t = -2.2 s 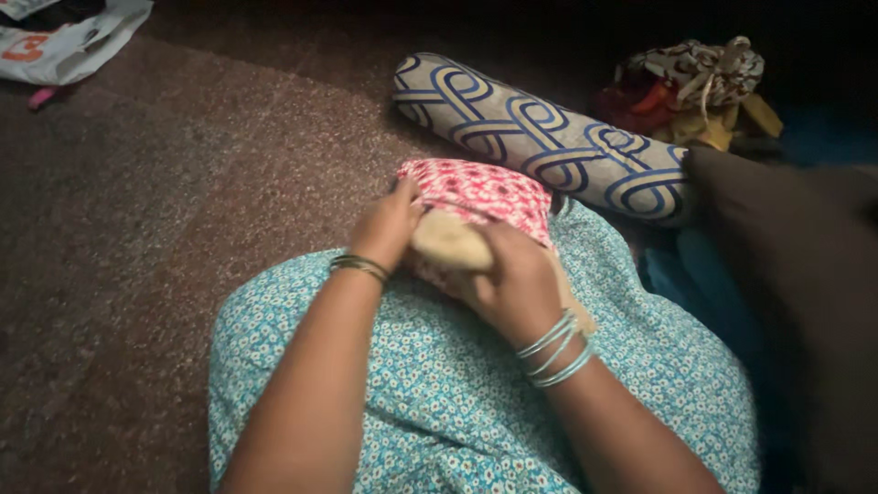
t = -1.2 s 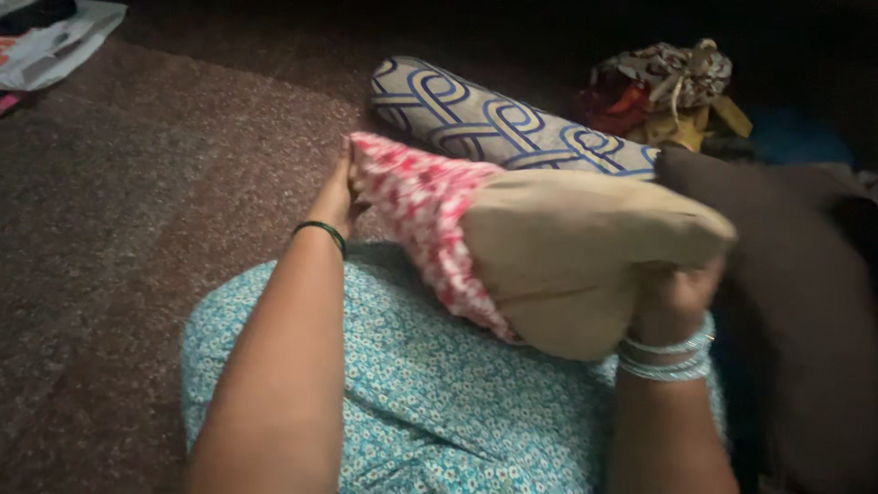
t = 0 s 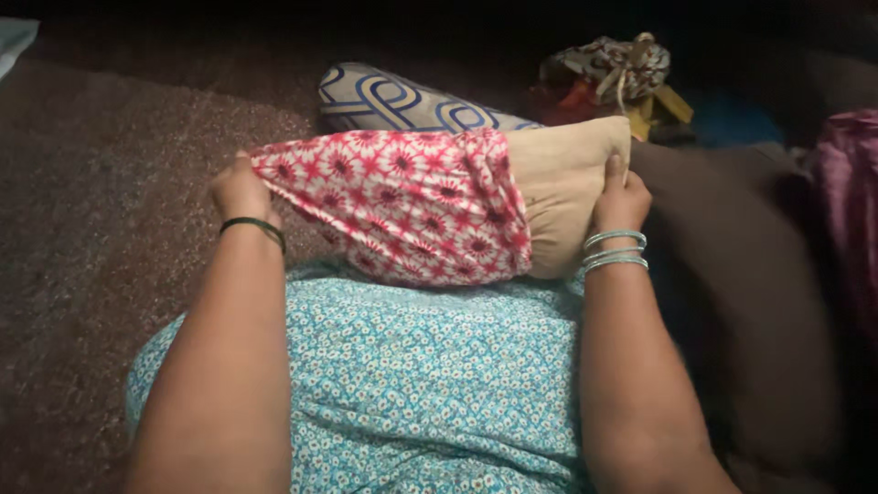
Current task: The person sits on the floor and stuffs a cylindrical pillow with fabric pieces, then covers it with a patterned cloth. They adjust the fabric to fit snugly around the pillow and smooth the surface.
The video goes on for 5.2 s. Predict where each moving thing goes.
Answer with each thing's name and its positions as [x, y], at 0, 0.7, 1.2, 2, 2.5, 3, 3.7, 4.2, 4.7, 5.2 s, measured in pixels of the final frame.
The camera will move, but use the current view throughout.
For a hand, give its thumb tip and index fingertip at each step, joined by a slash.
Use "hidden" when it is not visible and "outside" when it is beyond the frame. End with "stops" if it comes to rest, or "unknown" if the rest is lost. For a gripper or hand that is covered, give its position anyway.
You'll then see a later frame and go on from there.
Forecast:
small beige cushion: [549, 195] [540, 166] [553, 156] [545, 154] [538, 150] [543, 172] [477, 224] [459, 225] [458, 247] [505, 216]
red and white floral cushion cover: [412, 203] [422, 203] [427, 164] [417, 155] [406, 156] [384, 179] [351, 219] [355, 210] [355, 215] [351, 204]
left hand: [242, 151]/[260, 155] [368, 256]/[360, 258] [360, 195]/[354, 182] [322, 146]/[330, 154] [262, 143]/[276, 153] [198, 132]/[200, 149] [272, 230]/[256, 228] [316, 216]/[291, 185] [311, 173]/[275, 152] [265, 126]/[282, 132]
right hand: [612, 155]/[604, 172] [511, 236]/[518, 187] [523, 208]/[581, 169] [550, 184]/[518, 199] [577, 168]/[548, 176] [680, 168]/[653, 148] [548, 220]/[567, 219] [432, 165]/[445, 161] [430, 178]/[447, 174] [436, 196]/[450, 191]

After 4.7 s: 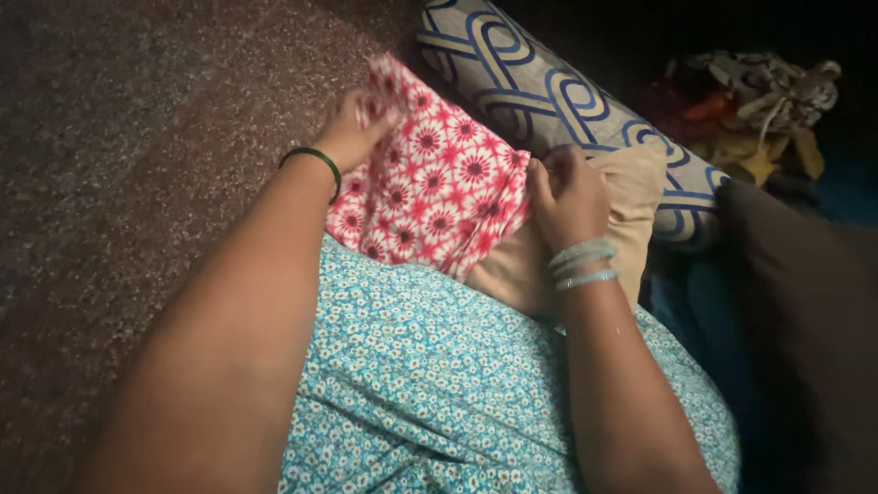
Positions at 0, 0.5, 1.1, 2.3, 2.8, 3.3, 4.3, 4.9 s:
small beige cushion: [538, 247] [615, 235] [576, 233] [620, 224] [643, 221] [641, 217] [512, 90] [446, 104]
red and white floral cushion cover: [425, 178] [443, 178] [402, 168] [276, 194] hidden [422, 224] [395, 212] [292, 156]
left hand: [394, 123]/[358, 90] [366, 62]/[378, 72] [282, 41]/[298, 47] [468, 151]/[464, 143] [491, 160]/[496, 155] [414, 135]/[400, 130] [394, 141]/[363, 113] [405, 166]/[381, 139]
right hand: [532, 165]/[550, 165] [544, 192]/[562, 191] [594, 183]/[613, 172] [574, 221]/[582, 195] [549, 219]/[568, 185] [714, 198]/[771, 187] [665, 49]/[675, 71] [642, 193]/[664, 174]

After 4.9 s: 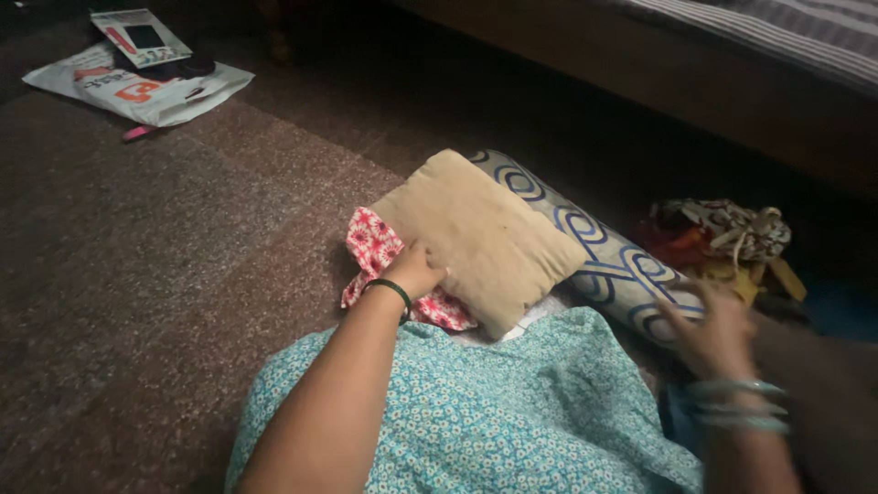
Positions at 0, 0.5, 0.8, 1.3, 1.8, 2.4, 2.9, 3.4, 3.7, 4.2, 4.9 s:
red and white floral cushion cover: [381, 261] [429, 270] [429, 270] [429, 270] [429, 270] [429, 270] [429, 270] [429, 270] [429, 270] hidden hidden
pink pillow: hidden hidden outside outside outside [741, 444] [555, 285] [487, 263] [481, 268] [497, 151] [497, 151]
dark brown pillow: [826, 398] [826, 398] [826, 398] [826, 398] [826, 398] [826, 398] [826, 398] outside outside [466, 260] [518, 260]
dark paisley pillow cover: hidden hidden hidden hidden hidden hidden hidden hidden hidden [825, 320] [804, 306]
left hand: [447, 273]/[428, 251] [512, 299]/[503, 276] [545, 337]/[542, 312] [545, 335]/[543, 312] [552, 331]/[548, 311] [574, 309]/[587, 334] [450, 198]/[463, 205] [430, 223]/[370, 220] [428, 234]/[369, 223] [402, 230]/[366, 223] [548, 291]/[559, 279]

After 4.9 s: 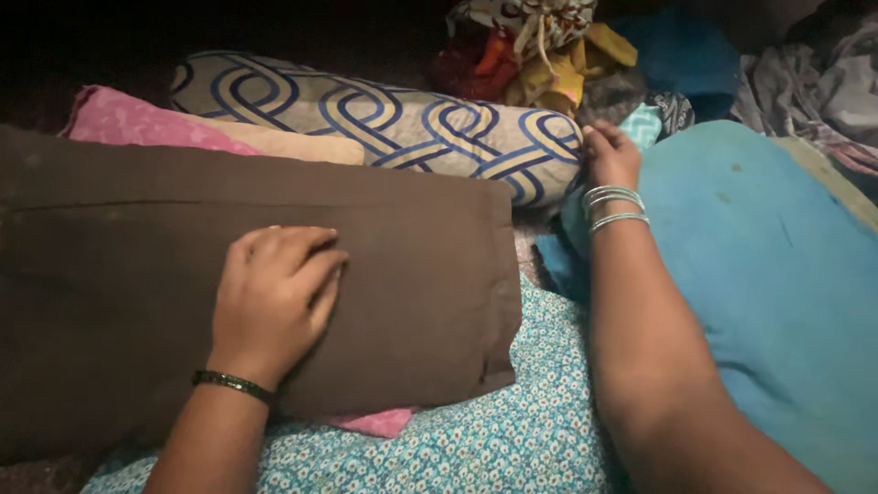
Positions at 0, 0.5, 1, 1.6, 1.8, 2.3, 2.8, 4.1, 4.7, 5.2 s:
dark brown pillow: [247, 281] [209, 273] [209, 273] [209, 273] [209, 273] [209, 273] [209, 273] [209, 273] [316, 237] [369, 271]
dark paisley pillow cover: [613, 103] [511, 223] [335, 288] [190, 398] [189, 405] outside [184, 374] outside outside outside
left hand: [328, 276]/[331, 255] [394, 284]/[370, 229] [224, 257]/[214, 238] [218, 314]/[193, 260] [239, 319]/[237, 282] [30, 315]/[14, 303] [368, 352]/[335, 292] [256, 353]/[210, 299] outside [185, 363]/[126, 327]
right hand: [588, 130]/[595, 123] [407, 255]/[395, 227] [422, 241]/[435, 198] [391, 294]/[386, 238] [378, 305]/[379, 251] [386, 331]/[357, 272] [402, 313]/[379, 286] [277, 321]/[261, 277] [348, 171]/[377, 156] [432, 229]/[464, 209]

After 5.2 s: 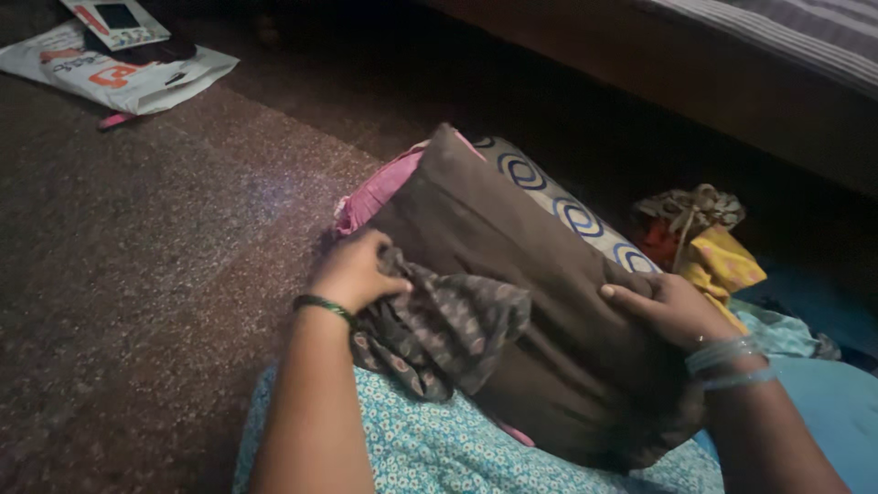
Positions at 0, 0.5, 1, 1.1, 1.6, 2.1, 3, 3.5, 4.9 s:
dark brown pillow: [535, 302] [679, 283] [735, 382] [692, 370] [690, 370] [733, 327] [549, 355] stops
dark paisley pillow cover: [436, 327] [373, 230] [297, 300] [299, 300] [295, 298] [308, 296] [392, 284] [399, 278] [380, 266]
left hand: [407, 286]/[384, 245] [319, 202]/[307, 206] [377, 204]/[369, 206] [378, 214]/[374, 212] [373, 249]/[374, 251] [387, 229]/[375, 233] [436, 242]/[437, 243] [436, 236]/[435, 241] [339, 234]/[348, 228]
right hand: [611, 292]/[625, 296] [821, 295]/[791, 308] [695, 386]/[656, 394] [634, 384]/[606, 398] [570, 364]/[605, 323] [735, 316]/[777, 263] [433, 261]/[427, 225] [438, 260]/[426, 244] [464, 216]/[469, 207]

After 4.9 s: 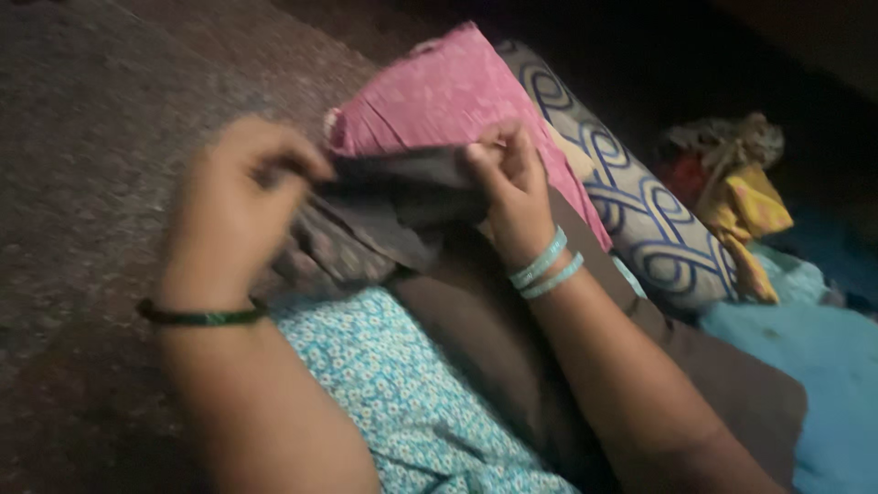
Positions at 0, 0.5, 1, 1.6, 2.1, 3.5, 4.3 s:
dark brown pillow: [562, 364] [562, 364] [562, 364] [562, 364] [619, 384] [723, 377] [729, 393]
dark paisley pillow cover: [364, 220] [291, 184] outside [439, 115] [435, 119] [445, 150] [441, 139]
left hand: [309, 179]/[320, 172] [140, 135]/[171, 128] [306, 102]/[312, 67] [391, 201]/[398, 193] [392, 203]/[382, 170] [468, 308]/[469, 276] [447, 230]/[447, 190]
right hand: [471, 157]/[477, 145] [443, 123]/[422, 90] unknown

